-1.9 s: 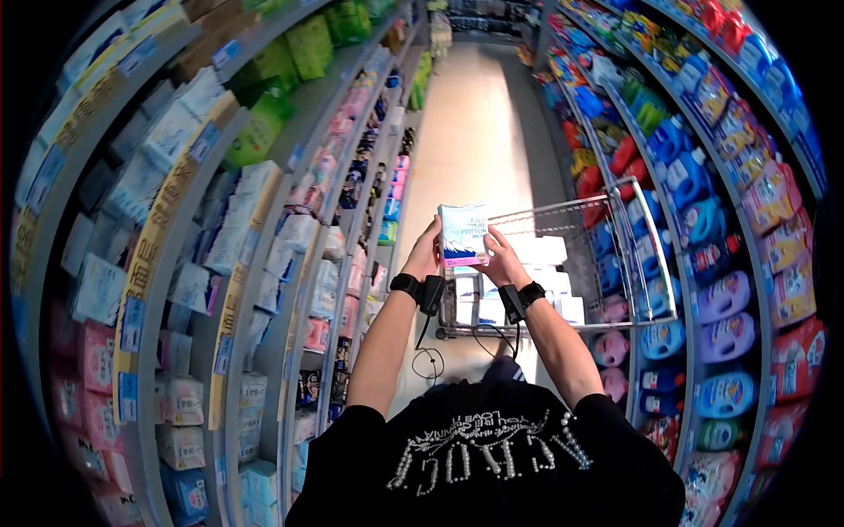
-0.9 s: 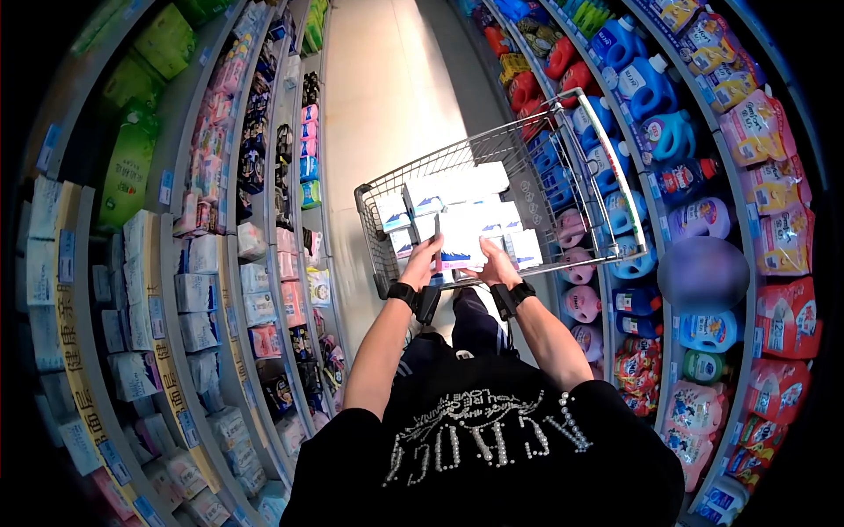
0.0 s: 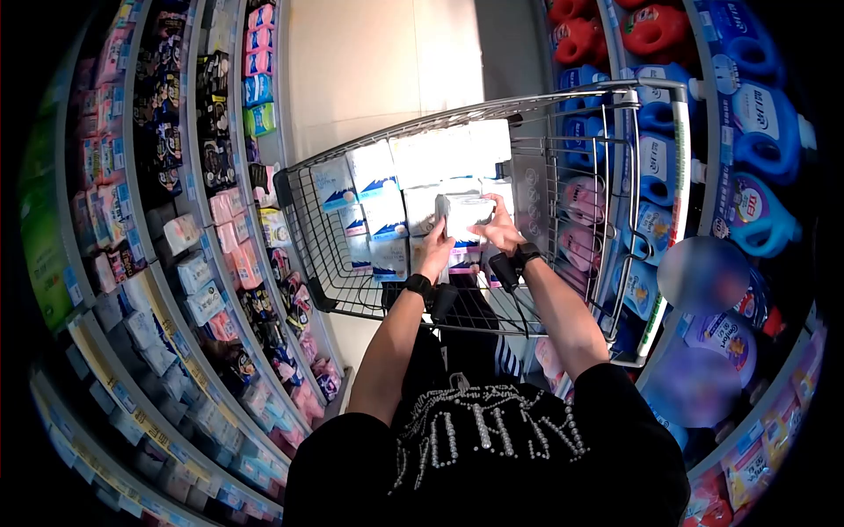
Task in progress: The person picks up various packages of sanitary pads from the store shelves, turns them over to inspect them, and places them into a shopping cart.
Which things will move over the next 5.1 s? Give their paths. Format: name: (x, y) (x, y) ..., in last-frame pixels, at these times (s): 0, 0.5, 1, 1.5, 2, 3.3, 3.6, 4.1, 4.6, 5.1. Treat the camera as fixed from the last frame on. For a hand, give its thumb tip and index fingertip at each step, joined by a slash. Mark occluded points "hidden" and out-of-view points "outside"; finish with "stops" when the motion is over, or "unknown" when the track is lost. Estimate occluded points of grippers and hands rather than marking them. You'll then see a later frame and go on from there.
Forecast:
white pad pack with pink stripe: (467, 217) (476, 220) (470, 240) (427, 199) stops
left hand: (455, 235)/(445, 215) (472, 237)/(462, 216) (460, 245)/(457, 241) (443, 261)/(441, 255) (351, 303)/(352, 296) (117, 432)/(112, 421) (84, 463)/(74, 452) unknown
right hand: (470, 224)/(484, 193) (484, 225)/(491, 197) (475, 239)/(483, 213) (478, 249)/(479, 232) (419, 271)/(416, 262) (104, 386)/(103, 378) unknown

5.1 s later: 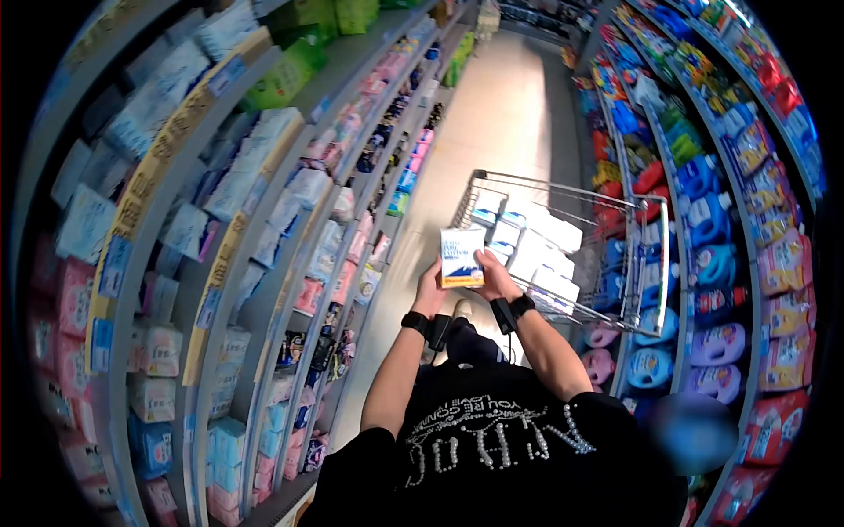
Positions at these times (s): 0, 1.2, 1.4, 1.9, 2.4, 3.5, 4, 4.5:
white pad pack with orange stripe: (462, 258) (487, 251) (489, 235) (478, 232) stops
white pad pack with orange stripe: (228, 24) (228, 24) (228, 24) (228, 24) (228, 24) (228, 24) (220, 25) (215, 7)
left hand: (438, 254)/(452, 252) (480, 250)/(474, 253) (484, 234)/(476, 237) (470, 236)/(466, 236) (468, 241)/(461, 243) (267, 87)/(268, 82) (221, 35)/(195, 34) outside
right hand: (479, 248)/(470, 246) (501, 241)/(494, 246) (499, 225)/(494, 236) (485, 234)/(482, 235) (495, 239)/(490, 240) (299, 64)/(302, 52) (245, 40)/(248, 25) (246, 0)/outside

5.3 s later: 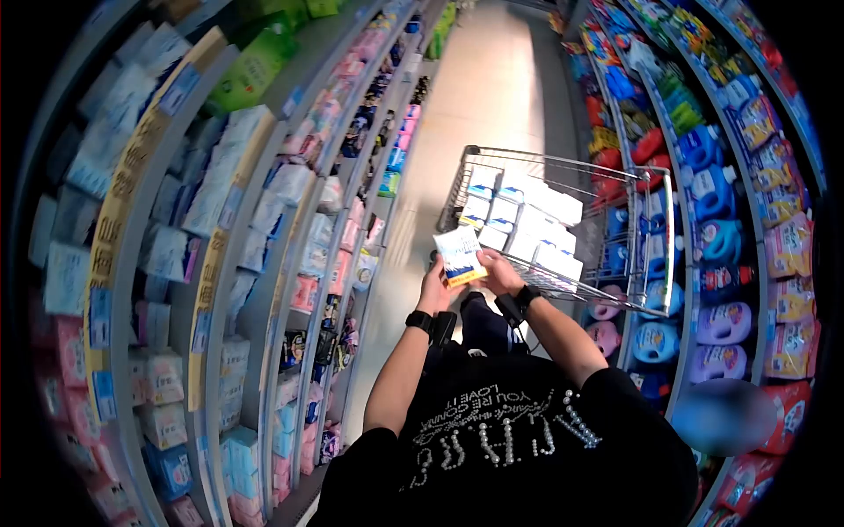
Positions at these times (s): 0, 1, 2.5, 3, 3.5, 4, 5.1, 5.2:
white pad pack with orange stripe: (460, 256) (483, 233) (466, 233) stops
left hand: (439, 254)/(452, 252) (473, 230)/(474, 234) (454, 237)/(452, 232) (456, 240)/(452, 232) (459, 243)/(459, 233) (462, 243)/(460, 239) (372, 271)/(375, 267) (364, 239)/(367, 237)
right hand: (479, 249)/(472, 252) (504, 235)/(499, 238) (479, 225)/(476, 223) (476, 232)/(480, 226) (474, 238)/(480, 229) (480, 229)/(479, 228) (467, 223)/(462, 224) (446, 214)/(442, 215)

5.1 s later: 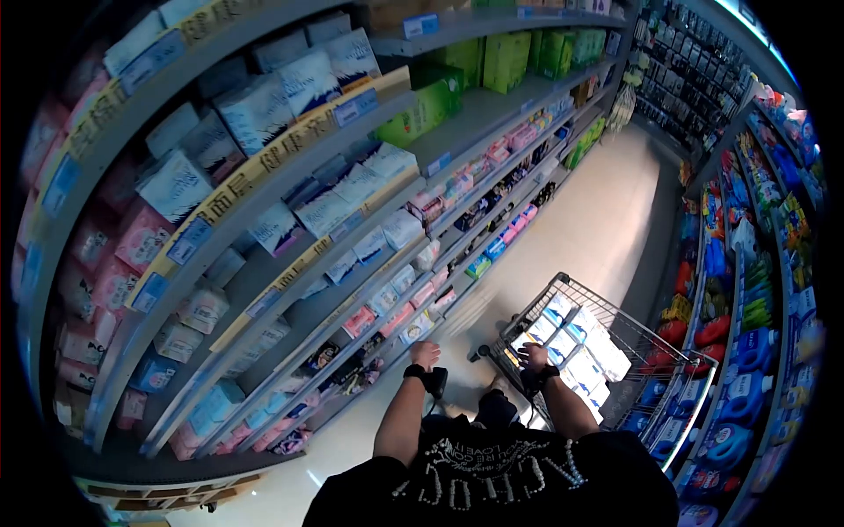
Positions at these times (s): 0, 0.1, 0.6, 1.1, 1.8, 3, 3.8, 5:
pink pad pack with blue edge: hidden hidden hidden hidden (524, 135) (524, 135) (524, 135) (598, 198)
metal wire shopping cart: (600, 369) (600, 369) (600, 369) (600, 369) (620, 341) (614, 300) (651, 276) (651, 276)
left hand: (428, 338)/(432, 336) (438, 312)/(441, 310) (411, 209)/(414, 202) (476, 167)/(478, 162) (535, 229)/(536, 230) (526, 212)/(526, 213) (525, 143)/(515, 139) (583, 185)/(581, 188)
right hand: (527, 341)/(522, 340) (515, 326)/(511, 325) (497, 226)/(493, 222) (546, 159)/(537, 152) (553, 315)/(547, 312) (569, 256)/(566, 259) (545, 138)/(543, 134) (613, 205)/(611, 202)

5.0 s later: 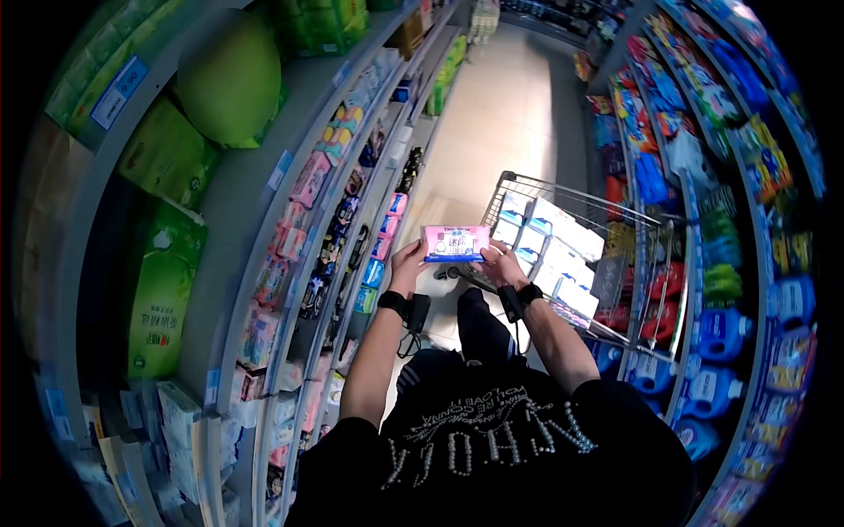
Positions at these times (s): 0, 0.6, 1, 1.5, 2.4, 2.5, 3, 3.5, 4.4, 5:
pink pad pack with blue edge: (456, 244) (512, 268) (534, 275) (542, 283) (513, 251) (508, 251) (498, 254) (500, 259) hidden hidden
left hand: (425, 240)/(426, 237) (478, 266)/(480, 263) (504, 270)/(506, 270) (528, 278)/(521, 278) (504, 262)/(500, 261) (500, 264)/(496, 262) (490, 263)/(485, 257) (493, 265)/(489, 258) (327, 230)/(319, 226) (312, 186)/(299, 184)
right hand: (484, 247)/(482, 238) (545, 274)/(542, 266) (566, 284)/(565, 278) (561, 287)/(559, 287) (519, 243)/(519, 237) (513, 245)/(514, 237) (505, 246)/(508, 239) (513, 251)/(509, 248) (365, 187)/(359, 180) (383, 190)/(375, 187)

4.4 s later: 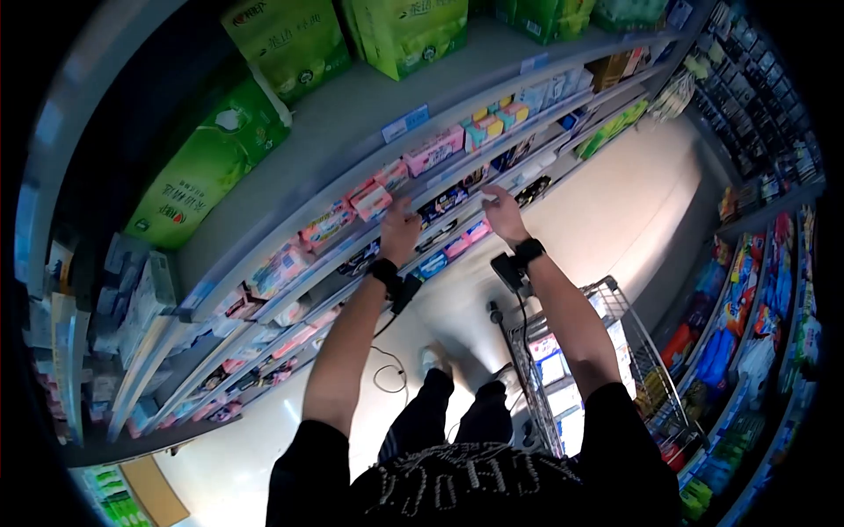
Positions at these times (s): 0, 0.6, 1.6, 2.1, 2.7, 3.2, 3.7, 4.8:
pink pad pack with blue edge: (434, 150) (445, 144) (587, 390) (606, 388) (611, 379) (586, 382) (591, 321) (585, 324)
left hand: (417, 216)/(412, 204) (432, 159)/(419, 147) (579, 362)/(581, 363) (601, 360)/(601, 362) (602, 351)/(602, 354) (569, 374)/(566, 356) (577, 325)/(573, 319) (524, 336)/(522, 333)
right hand: (486, 198)/(485, 186) (501, 214)/(495, 205) (616, 414)/(611, 398) (629, 408)/(626, 395) (635, 397)/(631, 384) (608, 387)/(606, 381) (604, 315)/(609, 307) (569, 334)/(569, 325)

